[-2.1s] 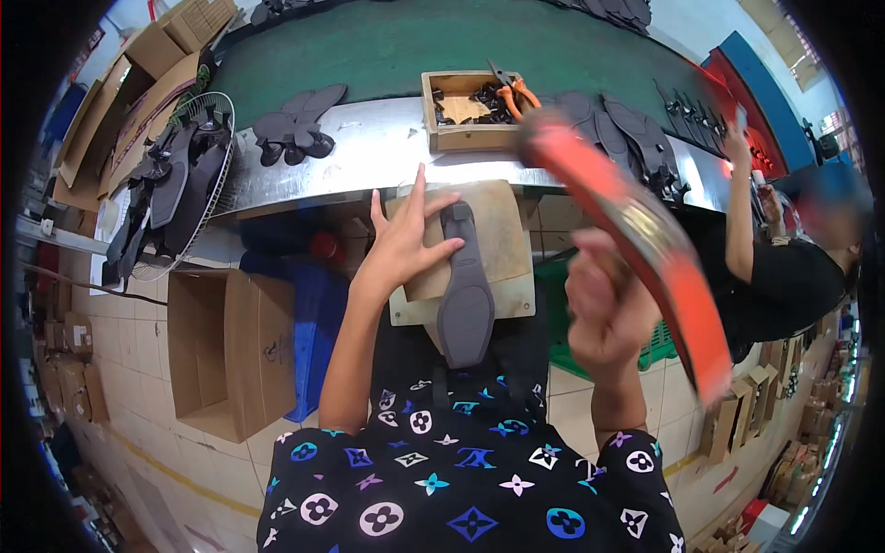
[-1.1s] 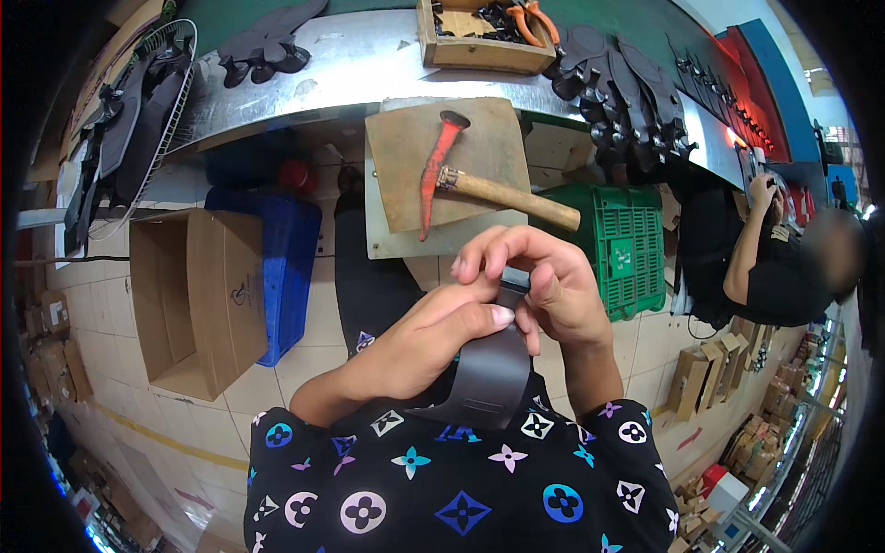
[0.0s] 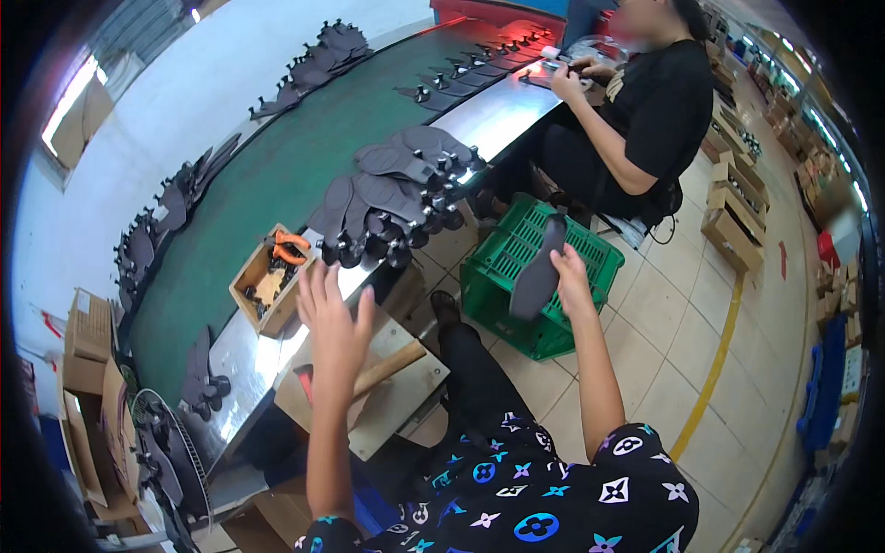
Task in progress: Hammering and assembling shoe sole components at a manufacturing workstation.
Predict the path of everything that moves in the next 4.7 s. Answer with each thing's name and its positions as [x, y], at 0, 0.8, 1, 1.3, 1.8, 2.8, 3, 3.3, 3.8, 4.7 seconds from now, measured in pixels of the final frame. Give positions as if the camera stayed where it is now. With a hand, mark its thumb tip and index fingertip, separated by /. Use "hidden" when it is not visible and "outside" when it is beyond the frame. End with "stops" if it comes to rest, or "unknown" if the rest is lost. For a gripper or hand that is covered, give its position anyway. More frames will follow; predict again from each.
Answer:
red-headed hammer with wooden handle: [362, 382] [362, 382] [353, 389] [481, 335] [527, 332] [344, 302] [343, 313] [342, 297] [321, 322] [327, 336]
dark grey heeled shoe sole: [332, 214] [302, 207] [218, 291] [328, 423] [339, 378] [288, 399] [288, 399] [334, 382] [356, 404] [359, 406]
left hand: [366, 294]/[333, 269] [277, 186]/[272, 181] [179, 232]/[165, 214] [303, 349]/[291, 337] [316, 329]/[306, 315] [318, 374]/[307, 356] [318, 389]/[302, 376] [308, 342]/[289, 333] [335, 355]/[322, 340] [334, 360]/[309, 332]
right hand: [552, 251]/[548, 244] [379, 368]/[367, 335] [376, 392]/[387, 360] [479, 363]/[496, 365] [503, 343]/[510, 351] [325, 356]/[321, 336] [326, 376]/[322, 357] [338, 349]/[339, 339] [329, 344]/[321, 331] [350, 370]/[351, 352]

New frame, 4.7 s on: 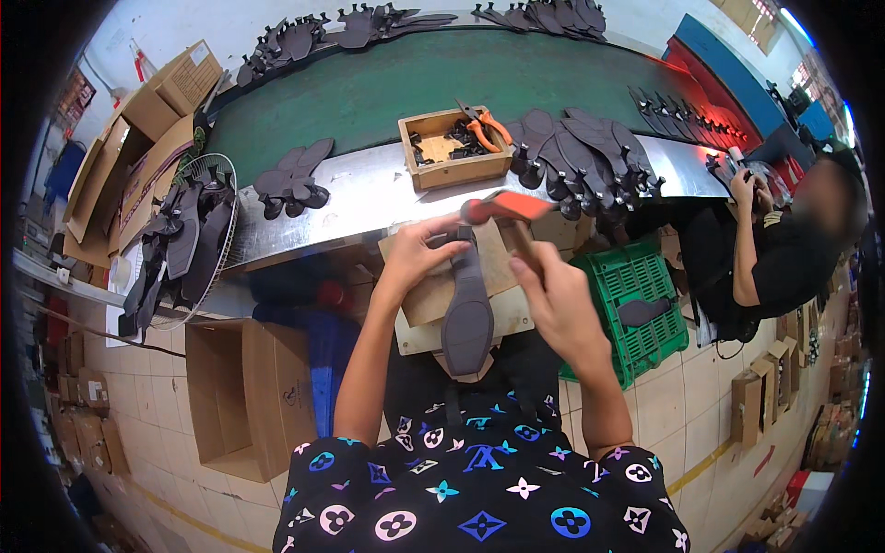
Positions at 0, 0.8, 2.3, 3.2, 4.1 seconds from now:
red-headed hammer with wooden handle: [514, 224] [554, 225] [495, 268] [495, 268] [576, 355]
dark grey heeled shoe sole: [467, 304] [474, 318] [471, 370] [340, 154] [340, 154]
dark grey heeled shoe sole: hidden hidden hidden [507, 107] [429, 285]
left hand: [468, 250]/[456, 211] [462, 263]/[462, 253] [455, 305]/[463, 311] [457, 215]/[405, 133] [416, 151]/[413, 148]
right hand: [517, 267]/[522, 253] [539, 264]/[546, 247] [522, 302]/[496, 277] [536, 90]/[525, 94] [560, 374]/[555, 381]

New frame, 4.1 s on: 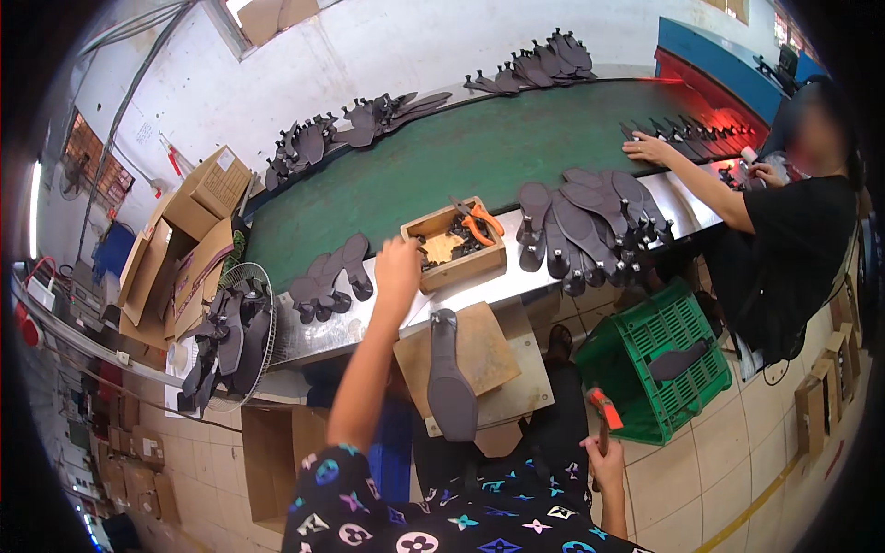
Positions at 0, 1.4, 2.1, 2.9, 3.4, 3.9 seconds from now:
red-headed hammer with wooden handle: [604, 419] [486, 286] [447, 337] [558, 348] [507, 347] [495, 368]
dark grey heeled shoe sole: [448, 376] [462, 380] [486, 397] [486, 388] [493, 392] [499, 487]
left hand: [418, 256]/[416, 253] [452, 325]/[444, 311] [453, 343]/[444, 325] [462, 355]/[398, 298] [455, 353]/[446, 321] [467, 449]/[484, 457]
right hand: [587, 441]/[583, 448] [463, 326]/[463, 311] [474, 343]/[453, 327] [477, 388]/[473, 356] [489, 384]/[483, 359] [472, 422]/[456, 398]

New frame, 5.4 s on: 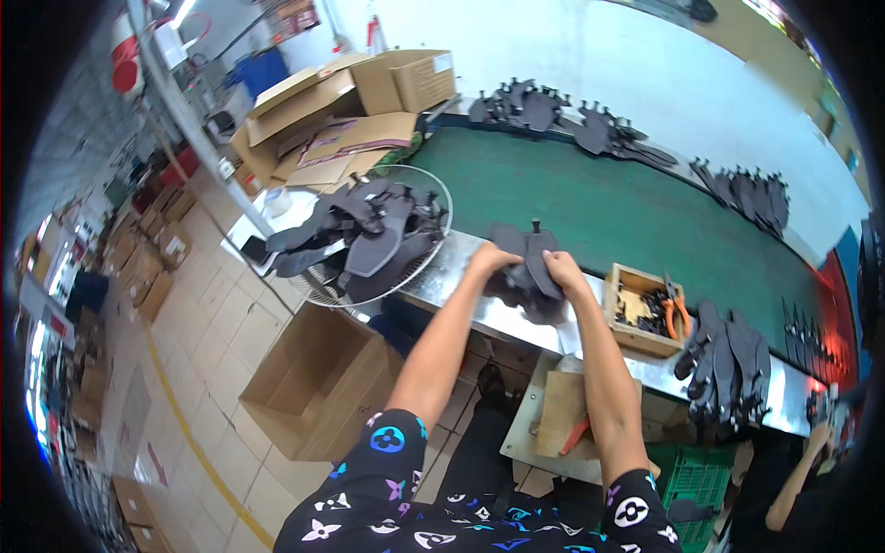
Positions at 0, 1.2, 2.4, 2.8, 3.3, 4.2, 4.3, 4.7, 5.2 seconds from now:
red-headed hammer with wooden handle: [584, 434] [584, 434] [619, 525] [661, 479] [698, 441] [637, 362] [624, 361] [650, 366] [601, 375]
dark grey heeled shoe sole: hidden [710, 365] [571, 430] [571, 430] [571, 430] [568, 433] [565, 437] [572, 441] [579, 450]
small black heel tip: hidden hidden hidden hidden [671, 359] [613, 382] [616, 382] [625, 382] hidden
left hand: [522, 260]/[509, 257] [331, 221]/[329, 208] [608, 338]/[616, 312] [598, 302]/[596, 299] [656, 358]/[668, 355] [595, 394]/[599, 370] [598, 401]/[608, 370] [604, 401]/[610, 385] [596, 395]/[597, 380]
right hand: [542, 251]/[544, 265] [713, 330]/[722, 330] [607, 519]/[604, 520] [648, 477]/[641, 475] [682, 452]/[680, 432] [620, 393]/[624, 379] [614, 387]/[617, 375] [628, 392]/[632, 383] [614, 398]/[616, 382]

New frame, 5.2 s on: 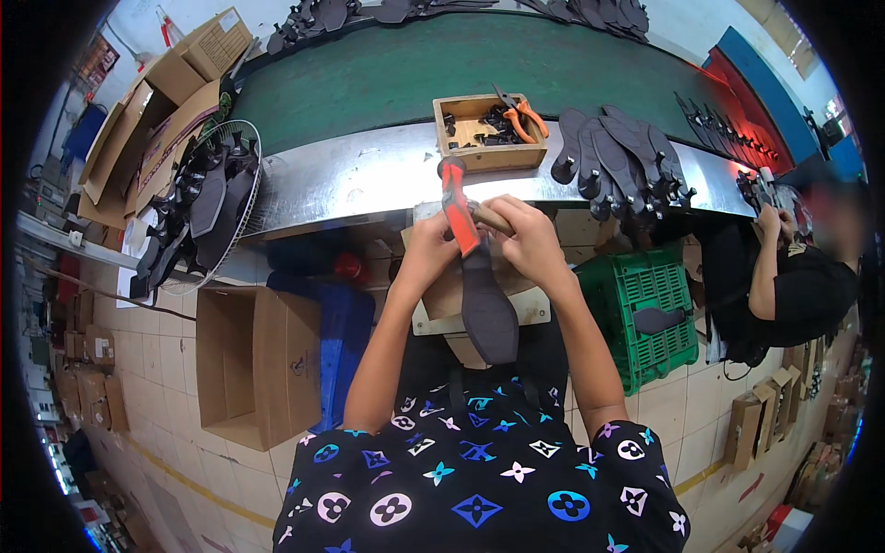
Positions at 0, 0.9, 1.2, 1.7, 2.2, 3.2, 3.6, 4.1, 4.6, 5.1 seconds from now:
red-headed hammer with wooden handle: [473, 212] [610, 217] [572, 219] [544, 207] [484, 276] [484, 276] [484, 276] [484, 276] [577, 352] [612, 321]
dark grey heeled shoe sole: [485, 300] [486, 293] [484, 294] [491, 335] [483, 413] hidden hidden hidden hidden hidden
dark grey heeled shoe sole: hidden hidden hidden hidden hidden [588, 150] [603, 154] [419, 173] [483, 280] [470, 277]
left hand: [477, 235]/[470, 219] [479, 244]/[458, 195] [483, 256]/[443, 178] [478, 282]/[478, 269] [485, 365]/[502, 382] [141, 186]/[138, 195] [289, 136]/[274, 120] [436, 171]/[418, 147] [463, 210]/[445, 165] [451, 131]/[445, 125]
right hand: [498, 230]/[489, 211] [566, 267]/[576, 228] [546, 267]/[551, 239] [536, 241]/[542, 222] [499, 350]/[480, 333] [606, 238]/[591, 239] [579, 158]/[586, 153] [516, 222]/[544, 141] [559, 371]/[567, 380] [591, 325]/[589, 333]

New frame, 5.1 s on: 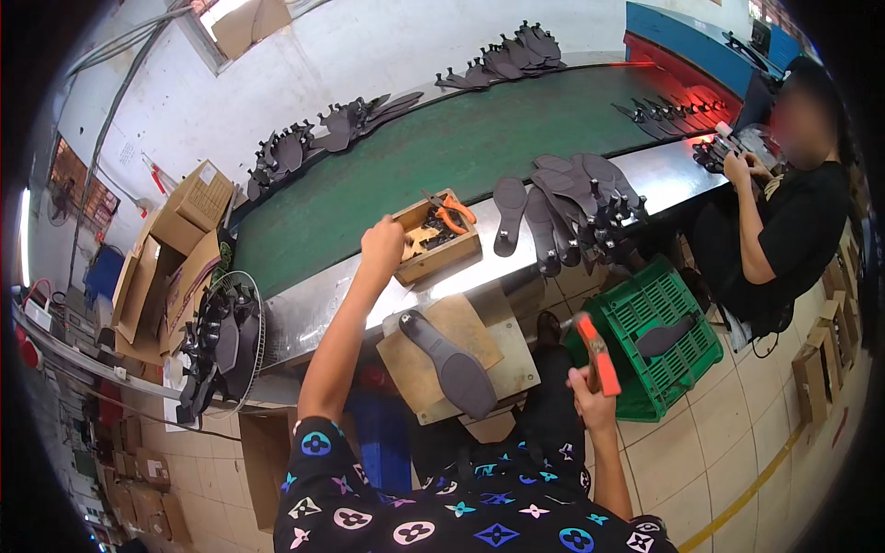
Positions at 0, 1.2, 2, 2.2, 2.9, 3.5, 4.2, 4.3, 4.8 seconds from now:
red-headed hammer with wooden handle: [596, 362] [454, 272] [468, 288] [454, 313] [480, 318] [470, 360] stops
dark grey heeled shoe sole: [448, 364] [460, 358] [462, 375] [461, 373] [467, 375] [481, 470] [397, 364] [238, 302] hidden
small black heel tip: hidden [424, 303] [435, 317] hidden hidden hidden hidden hidden hidden
left hand: [404, 240]/[398, 237] [425, 317]/[416, 307] [434, 327]/[434, 313] [433, 325]/[431, 303] [443, 341]/[428, 313] [450, 435]/[463, 449] [329, 351]/[340, 350] [229, 331]/[234, 338] [262, 301]/[231, 284]
right hand: [574, 373]/[575, 381] [435, 311]/[432, 301] [457, 328]/[455, 310] [459, 346]/[459, 325] [467, 345]/[463, 329] [446, 400]/[433, 406] [483, 353]/[474, 343] [506, 326]/[497, 318] [486, 213]/[488, 214]

